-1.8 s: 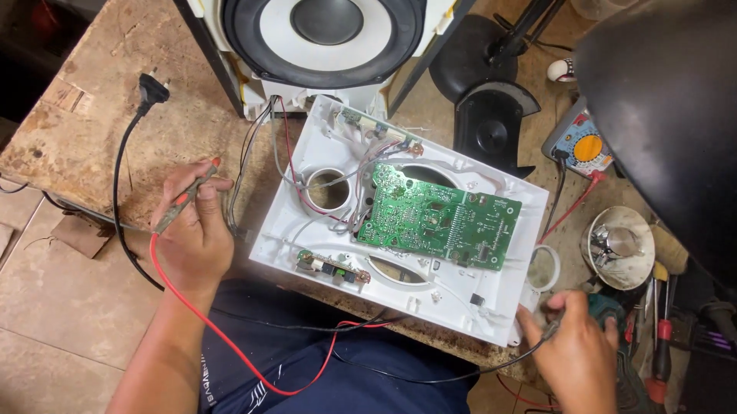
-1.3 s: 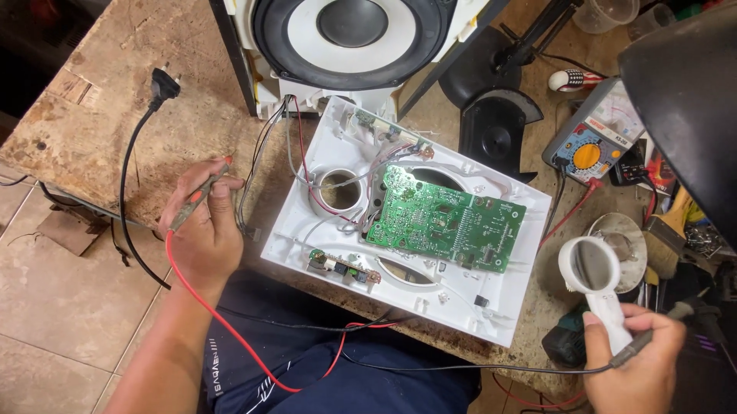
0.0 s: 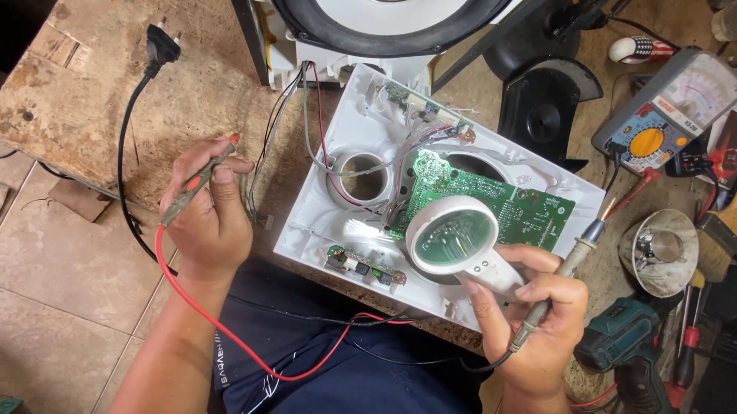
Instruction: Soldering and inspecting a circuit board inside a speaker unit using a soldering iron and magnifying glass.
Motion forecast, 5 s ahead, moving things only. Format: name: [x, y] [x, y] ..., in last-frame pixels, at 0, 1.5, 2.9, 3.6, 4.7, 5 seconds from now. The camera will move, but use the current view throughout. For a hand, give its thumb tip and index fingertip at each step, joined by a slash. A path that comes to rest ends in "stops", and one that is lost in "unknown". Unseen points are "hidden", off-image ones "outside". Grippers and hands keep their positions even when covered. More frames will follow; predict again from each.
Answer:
red multimeter probe: [198, 182] [197, 181] [204, 169] [245, 160] [239, 178] [237, 184]
black multimeter probe: [560, 279] [585, 287] [640, 353] [625, 345] [639, 339] [511, 195]
white magnifying glass: [470, 248] [488, 255] [601, 305] [578, 294] [593, 315] [593, 315]
thin black and white wires with connector: [267, 136] [267, 136] [267, 136] [267, 136] [329, 168] [388, 169]
left hand: [218, 167]/[224, 147] [218, 165]/[224, 145] [206, 172]/[229, 150] [213, 186]/[271, 170] [349, 207]/[349, 189] [426, 209]/[442, 190]
right hand: [474, 284]/[530, 295] [489, 291]/[552, 304] [589, 332]/[621, 343] [577, 315]/[613, 332] [558, 317]/[602, 319] [465, 271]/[489, 235]

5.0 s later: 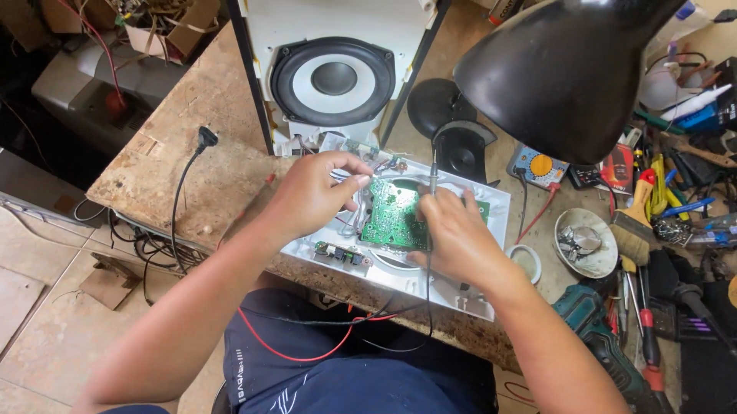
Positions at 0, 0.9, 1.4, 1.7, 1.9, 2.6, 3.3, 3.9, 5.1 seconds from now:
black multimeter probe: [433, 193] [458, 188] [449, 189] [450, 191] [445, 192] [431, 198] [431, 203] [428, 201] [427, 210]
green circuit board: [419, 219] [419, 200] [418, 201] [419, 201] [417, 202] [414, 205] [415, 210] [413, 210] [413, 221]
thin black and white wires with connector: [343, 176] [351, 175] [350, 175] [352, 177] [352, 180] [348, 179] [348, 182] [350, 182] [313, 176]
left hand: [361, 183]/[371, 175] [367, 178]/[375, 168] [367, 181]/[374, 173] [368, 184]/[376, 175] [366, 182]/[374, 176] [362, 185]/[369, 179] [361, 190]/[364, 193] [361, 189]/[366, 192] [223, 204]/[224, 193]
right hand: [418, 258]/[424, 221] [405, 232]/[432, 212] [404, 232]/[426, 218] [404, 233]/[426, 220] [403, 236]/[423, 222] [397, 238]/[414, 233] [401, 243]/[416, 239] [398, 242]/[413, 236] [412, 258]/[420, 235]

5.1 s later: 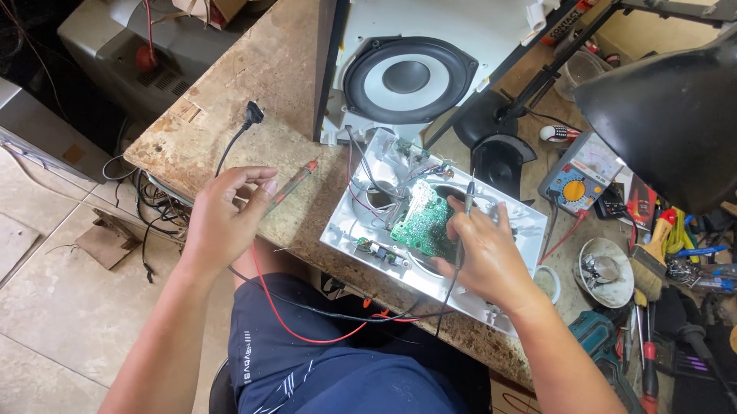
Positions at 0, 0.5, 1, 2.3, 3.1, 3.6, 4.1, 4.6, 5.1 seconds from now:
black multimeter probe: [465, 219] [475, 215] [505, 209] [473, 211] [472, 210] [471, 212] [478, 213] [505, 228] [601, 308]
green circuit board: [440, 225] [445, 227] [467, 218] [448, 227] [445, 225] [446, 228] [445, 229] [448, 232] [457, 237]
thin black and white wires with connector: [368, 173] [368, 173] [368, 173] [364, 189] [364, 182] [364, 194] [361, 184] stops
left hand: [272, 184]/[274, 172] [277, 193]/[278, 181] [291, 194]/[292, 182] [351, 185]/[354, 190] [354, 176]/[356, 177] [353, 187]/[357, 193] [360, 183]/[357, 172] [239, 128]/[228, 106] [258, 119]/[243, 108]
right hand: [442, 264]/[455, 242] [442, 261]/[461, 241] [470, 256]/[491, 226] [442, 262]/[458, 239] [440, 261]/[456, 241] [443, 265]/[458, 243] [443, 266]/[461, 243] [457, 271]/[482, 249] [605, 312]/[584, 289]

